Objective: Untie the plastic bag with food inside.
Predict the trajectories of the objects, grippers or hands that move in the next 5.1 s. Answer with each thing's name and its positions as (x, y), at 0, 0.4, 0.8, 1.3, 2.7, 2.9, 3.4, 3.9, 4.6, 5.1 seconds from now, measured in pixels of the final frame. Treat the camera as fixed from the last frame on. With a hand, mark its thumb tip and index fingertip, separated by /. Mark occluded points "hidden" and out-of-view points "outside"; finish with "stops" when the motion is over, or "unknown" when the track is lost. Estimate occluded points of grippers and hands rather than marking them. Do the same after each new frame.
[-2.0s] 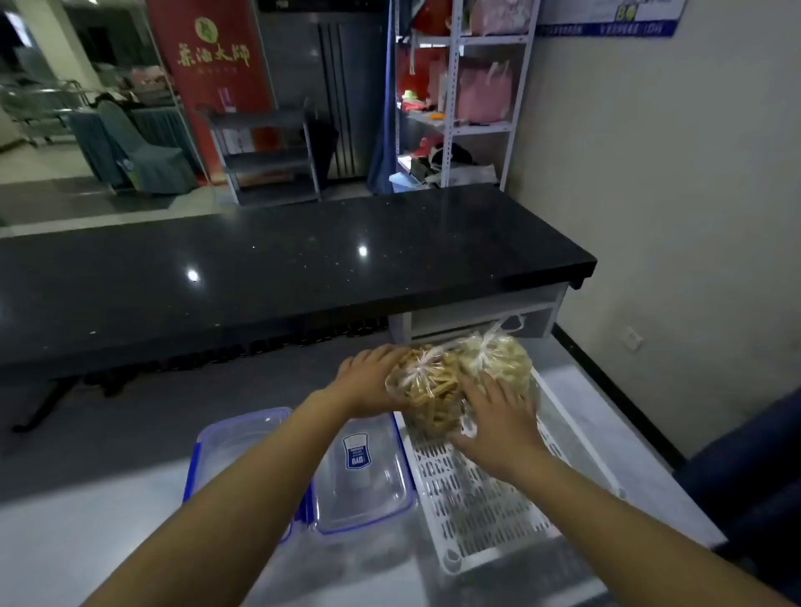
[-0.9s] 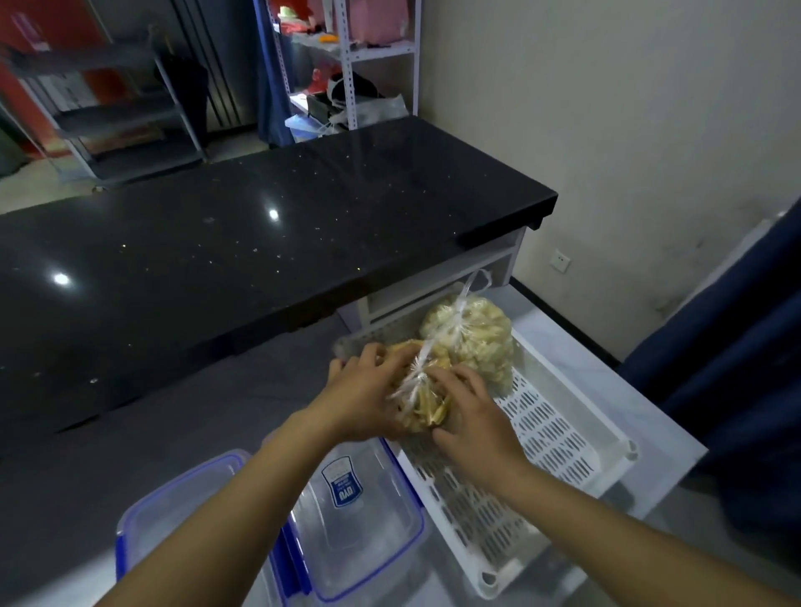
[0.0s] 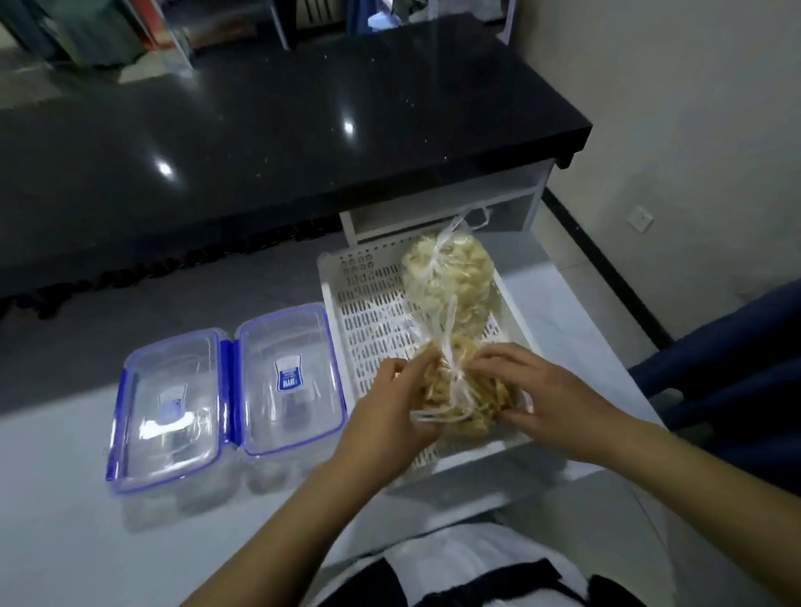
plastic bag of yellow food strips: (461, 388) (459, 394) (462, 397) (457, 377) (445, 381) (445, 379) (446, 376) (453, 381) (483, 379) (486, 389)
left hand: (442, 427)/(441, 347) (451, 405)/(437, 354) (457, 376)/(457, 364) (403, 364)/(409, 355) (373, 330)/(375, 315) (339, 330)/(347, 313) (296, 291)/(325, 289) (406, 299)/(400, 276) (298, 298)/(367, 267) (386, 380)/(389, 306)
right hand: (495, 415)/(460, 363) (493, 393)/(474, 363) (474, 379)/(475, 384) (515, 338)/(514, 341) (480, 320)/(474, 314) (522, 295)/(511, 290) (589, 241)/(532, 259) (593, 249)/(507, 275) (669, 203)/(570, 241) (673, 298)/(593, 328)

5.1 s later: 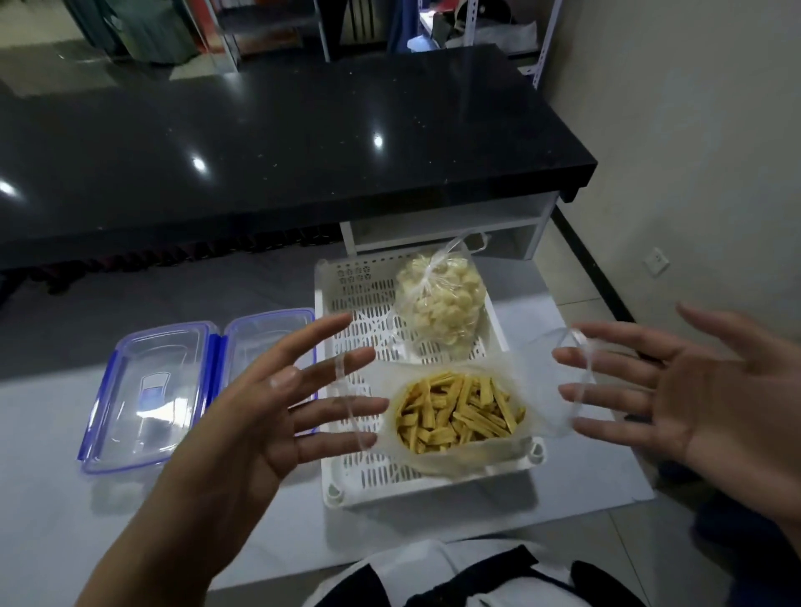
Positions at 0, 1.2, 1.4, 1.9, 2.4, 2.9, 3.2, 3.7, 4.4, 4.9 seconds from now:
plastic bag of pale food pieces: (441, 298) (444, 314) (434, 314) (414, 325) (416, 318) (418, 325) (417, 324) (422, 318) (420, 314) (419, 304)
left hand: (310, 391)/(350, 320) (422, 268)/(426, 267) (403, 274)/(406, 273) (379, 314)/(372, 302) (393, 284)/(394, 282) (377, 315)/(385, 311) (402, 280)/(396, 280) (325, 229)/(324, 210) (316, 185)/(337, 172) (342, 212)/(347, 207)
right hand: (652, 345)/(571, 366) (426, 281)/(428, 283) (425, 288)/(427, 288) (432, 295)/(427, 281) (428, 277)/(428, 282) (458, 296)/(466, 301) (453, 306)/(461, 305) (507, 218)/(527, 236) (550, 140)/(499, 149) (548, 156)/(498, 183)

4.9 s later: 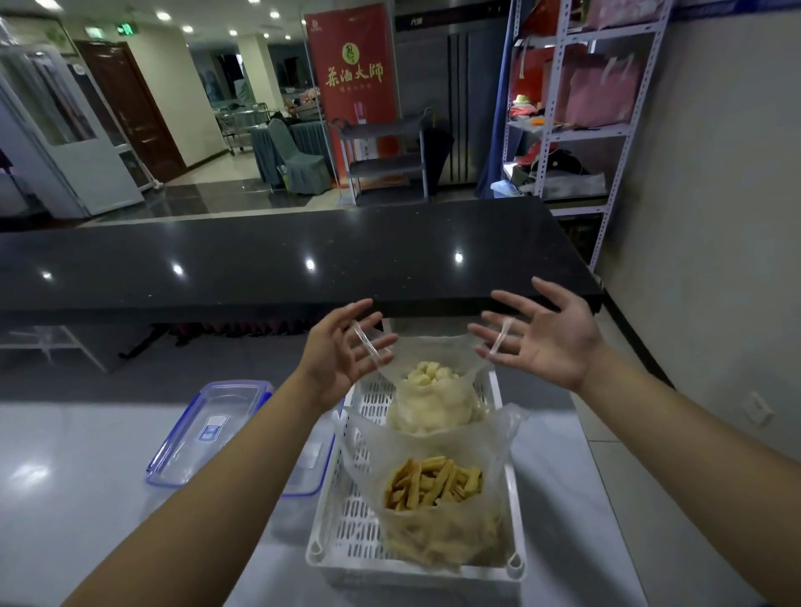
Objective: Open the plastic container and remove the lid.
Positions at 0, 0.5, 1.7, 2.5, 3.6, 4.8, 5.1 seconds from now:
plastic bag of pale food pieces: (432, 394) (417, 404) stops
clear container with blue clips: (206, 446) (206, 446) (201, 447) (136, 492) (154, 489) stops
clear lid with blue rim: (210, 431) (210, 431) (196, 428) (124, 471) (113, 468) outside outside
left hand: (362, 308)/(374, 306) (328, 394)/(316, 349) (178, 442)/(184, 414) (94, 480)/(113, 452) (80, 552)/(103, 461) outside outside
right hand: (527, 283)/(495, 300) (372, 366)/(367, 305) (195, 486)/(221, 441) (162, 478)/(182, 450) (98, 549)/(139, 463) outside outside

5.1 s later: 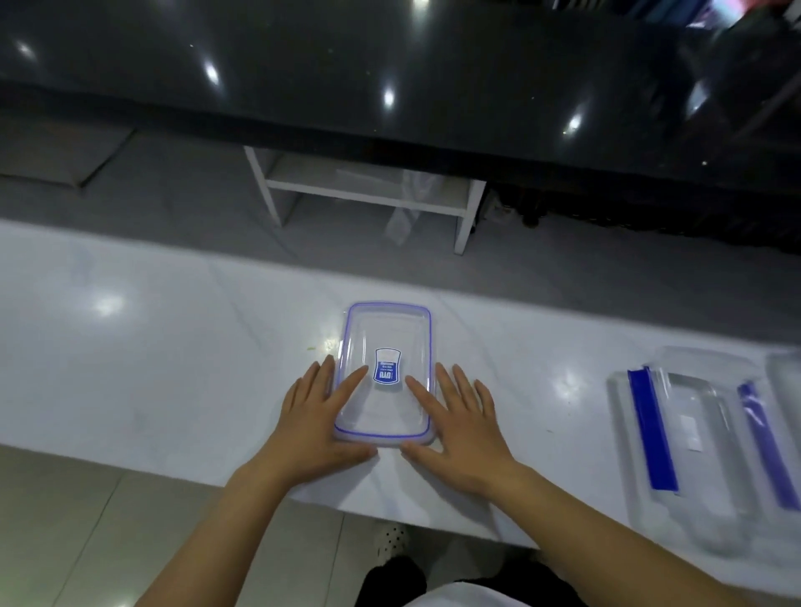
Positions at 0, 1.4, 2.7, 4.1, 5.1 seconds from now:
clear lid with blue rim: (387, 369) (365, 364) stops
clear container with blue clips: (789, 394) (789, 394) (720, 479) (769, 415) (769, 415)
clear lid with blue rim: outside outside outside outside (518, 349)
left hand: (379, 448)/(359, 359) (746, 487)/(748, 403) (756, 473)/(749, 437) outside (504, 447)/(482, 344)
right hand: (400, 440)/(414, 373) outside outside outside (542, 444)/(569, 364)

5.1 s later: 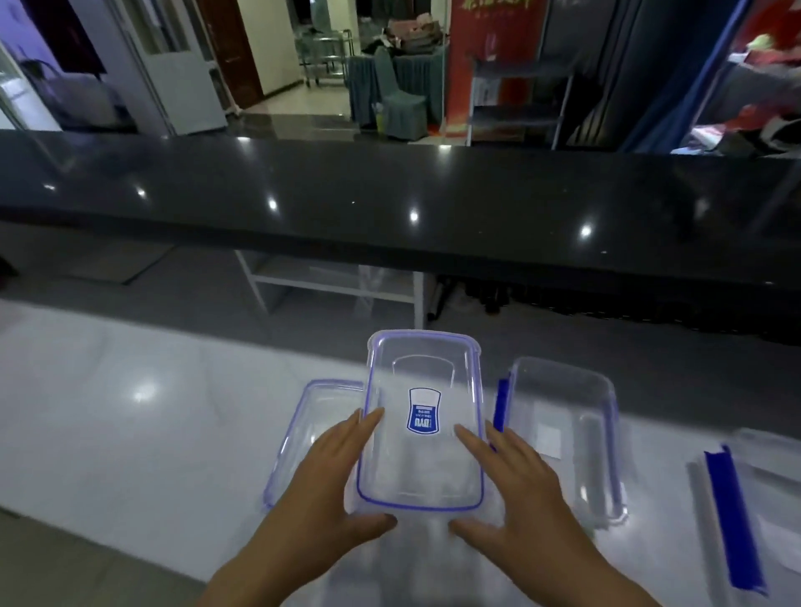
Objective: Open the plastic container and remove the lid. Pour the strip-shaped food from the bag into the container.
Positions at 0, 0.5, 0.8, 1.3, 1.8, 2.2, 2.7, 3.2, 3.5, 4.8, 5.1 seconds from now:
clear lid with blue rim: (423, 417) (324, 441) (327, 436) stops
left hand: (405, 524)/(385, 409) (287, 519)/(279, 423) (285, 511)/(291, 423) (328, 504)/(326, 409) outside outside outside unknown
right hand: (442, 522)/(461, 430) (322, 518)/(351, 438) (332, 515)/(352, 440) (367, 531)/(391, 462) outside unknown

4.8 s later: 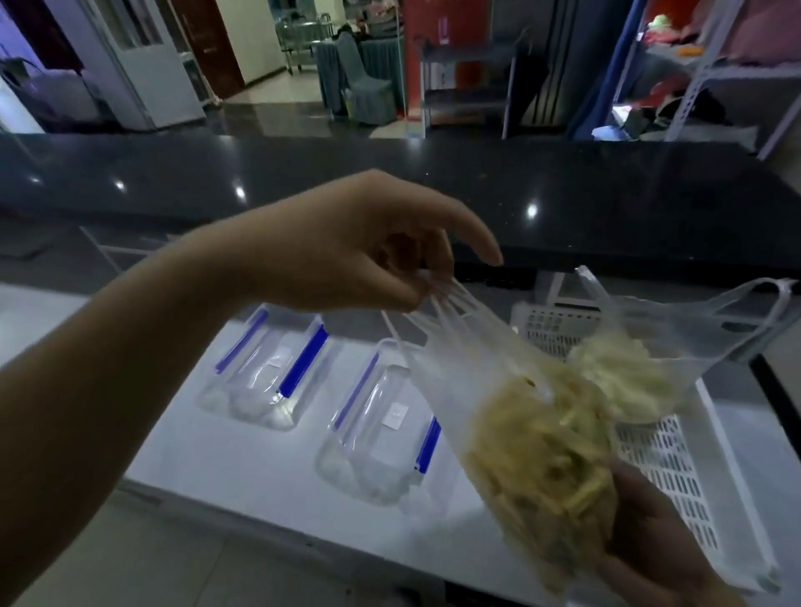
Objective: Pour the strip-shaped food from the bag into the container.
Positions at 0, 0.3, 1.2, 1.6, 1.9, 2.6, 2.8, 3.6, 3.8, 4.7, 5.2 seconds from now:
plastic bag of yellow food strips: (536, 451) (518, 431) (500, 448) (491, 445) (491, 437) (485, 418) (483, 414) (477, 416) (478, 415) (472, 413) (474, 407)
left hand: (436, 298)/(498, 253) (356, 292)/(375, 277) (360, 333)/(360, 317) (350, 340)/(350, 325) (349, 337)/(346, 320) (341, 332)/(340, 319) (343, 336)/(342, 324) (348, 333)/(342, 318) (345, 332)/(340, 317) (346, 344)/(342, 337) (350, 349)/(349, 339)
right hand: (620, 444)/(561, 426) (528, 438)/(508, 418) (468, 427)/(502, 414) (466, 423)/(500, 409) (466, 416)/(498, 405) (465, 399)/(497, 385) (465, 396)/(495, 383) (471, 404)/(494, 389) (472, 404)/(499, 389) (463, 394)/(494, 379) (462, 391)/(490, 375)

